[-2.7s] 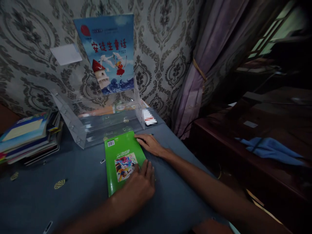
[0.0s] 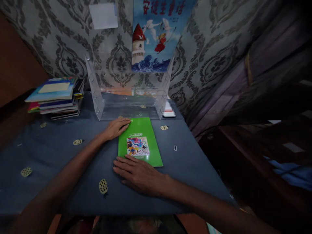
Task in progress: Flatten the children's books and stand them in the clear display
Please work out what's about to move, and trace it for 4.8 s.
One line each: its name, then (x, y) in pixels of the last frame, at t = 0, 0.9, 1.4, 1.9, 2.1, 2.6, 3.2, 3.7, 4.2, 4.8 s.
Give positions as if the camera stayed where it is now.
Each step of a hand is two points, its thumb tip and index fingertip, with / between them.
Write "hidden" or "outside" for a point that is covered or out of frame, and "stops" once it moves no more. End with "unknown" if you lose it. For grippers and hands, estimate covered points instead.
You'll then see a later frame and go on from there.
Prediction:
left hand: (128, 126)/(132, 122) (146, 124)/(151, 121) (147, 126)/(152, 123) (150, 134)/(155, 131) (150, 141)/(156, 137) (156, 162)/(164, 159) (157, 169)/(166, 166) (155, 169)/(166, 166) (156, 183)/(172, 174) (135, 180)/(144, 159)
right hand: (121, 182)/(112, 170) (120, 184)/(114, 169) (122, 183)/(115, 172) (130, 169)/(124, 164) (145, 152)/(136, 146) (161, 130)/(152, 127) (152, 138)/(145, 133) (147, 126)/(143, 120) (146, 135)/(143, 125) (149, 145)/(144, 136)

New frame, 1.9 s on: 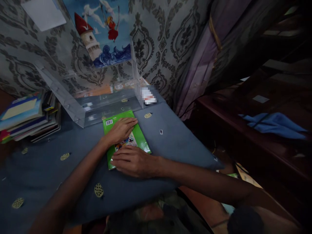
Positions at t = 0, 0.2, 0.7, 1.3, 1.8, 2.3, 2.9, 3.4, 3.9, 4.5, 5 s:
green children's book (西游记): (125, 137) (125, 137) (125, 137) (125, 137) (125, 137) (125, 137) (125, 137) (125, 148) (135, 167) (120, 134) (117, 127)
left hand: (134, 127)/(139, 122) (135, 134)/(140, 128) (143, 152)/(150, 146) (145, 158)/(153, 152) (144, 159)/(153, 152) (147, 172)/(159, 159) (129, 175)/(130, 153) (109, 169)/(110, 152) (114, 191)/(120, 182) (90, 140)/(101, 140) (83, 115)/(89, 111)
right hand: (116, 168)/(111, 164) (125, 148)/(116, 144) (139, 121)/(132, 121) (135, 130)/(129, 128) (130, 120)/(126, 115) (130, 129)/(127, 120) (135, 138)/(129, 130) (141, 170)/(135, 145) (162, 191)/(149, 168) (140, 134)/(135, 129) (134, 125)/(133, 127)

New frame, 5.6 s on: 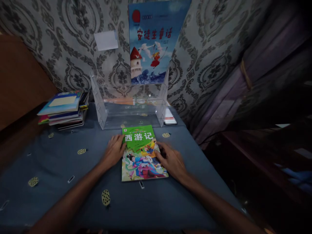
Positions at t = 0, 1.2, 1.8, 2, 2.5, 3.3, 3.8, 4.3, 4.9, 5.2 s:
left hand: (124, 142)/(127, 137) (126, 138)/(126, 137) (135, 136)/(138, 131) (141, 134)/(145, 130) (147, 133)/(152, 128) (149, 145)/(157, 143) (153, 169)/(164, 171) (144, 152)/(153, 152) (132, 130)/(137, 129) (132, 131)/(138, 131)
right hand: (156, 150)/(154, 144) (153, 139)/(149, 134) (155, 138)/(151, 130) (156, 137)/(152, 127) (157, 137)/(154, 126) (156, 137)/(154, 127) (156, 137)/(152, 128) (154, 140)/(149, 133) (124, 148)/(118, 143) (121, 172)/(112, 165)

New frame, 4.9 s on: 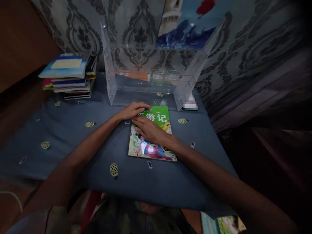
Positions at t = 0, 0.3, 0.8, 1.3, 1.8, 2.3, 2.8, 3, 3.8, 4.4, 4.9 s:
green children's book (西游记): (153, 132) (153, 132) (153, 132) (148, 133) (132, 134) (137, 130) (139, 131) (139, 131) (142, 132) (145, 132) (148, 140)
left hand: (145, 110)/(151, 109) (145, 111)/(152, 111) (145, 115)/(152, 113) (146, 114)/(146, 113) (157, 137)/(160, 124) (158, 135)/(158, 127) (158, 134)/(157, 127) (158, 134)/(157, 127) (158, 132)/(156, 129) (159, 136)/(158, 128) (158, 130)/(156, 125)
right hand: (134, 128)/(128, 121) (130, 151)/(121, 143) (144, 164)/(135, 149) (161, 165)/(156, 150) (160, 145)/(148, 142) (178, 116)/(165, 117) (176, 117)/(165, 118) (177, 117)/(165, 118) (180, 118)/(166, 119) (172, 125)/(168, 134) (159, 123)/(153, 117)

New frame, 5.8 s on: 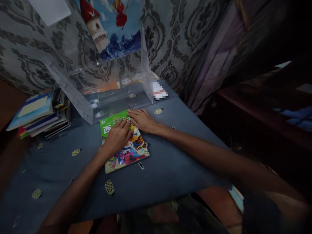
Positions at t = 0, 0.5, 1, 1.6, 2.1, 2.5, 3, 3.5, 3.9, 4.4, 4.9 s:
left hand: (133, 131)/(132, 123) (143, 159)/(143, 144) (143, 159)/(143, 147) (141, 156)/(144, 147) (142, 157)/(143, 148) (143, 158)/(144, 147) (136, 126)/(136, 120) (127, 123)/(129, 116) (105, 128)/(108, 121) stops
right hand: (130, 119)/(126, 116) (132, 122)/(127, 118) (147, 143)/(138, 142) (150, 146)/(142, 148) (148, 151)/(147, 158) (152, 161)/(144, 160) (152, 163)/(144, 159) (151, 160)/(142, 158) (134, 147)/(129, 144) (119, 126)/(115, 121) (129, 122)/(125, 115)

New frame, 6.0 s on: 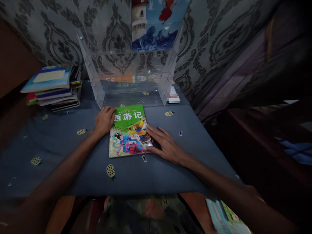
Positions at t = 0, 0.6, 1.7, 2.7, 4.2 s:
green children's book (西游记): (130, 129) (130, 129) (135, 121) (142, 98) (160, 145)
left hand: (114, 113)/(117, 111) (109, 113)/(107, 108) (117, 107)/(118, 109) (115, 86)/(124, 90) (128, 137)/(136, 135)
right hand: (147, 148)/(143, 128) (147, 151)/(144, 128) (150, 140)/(146, 117) (156, 112)/(152, 104) (173, 133)/(161, 124)

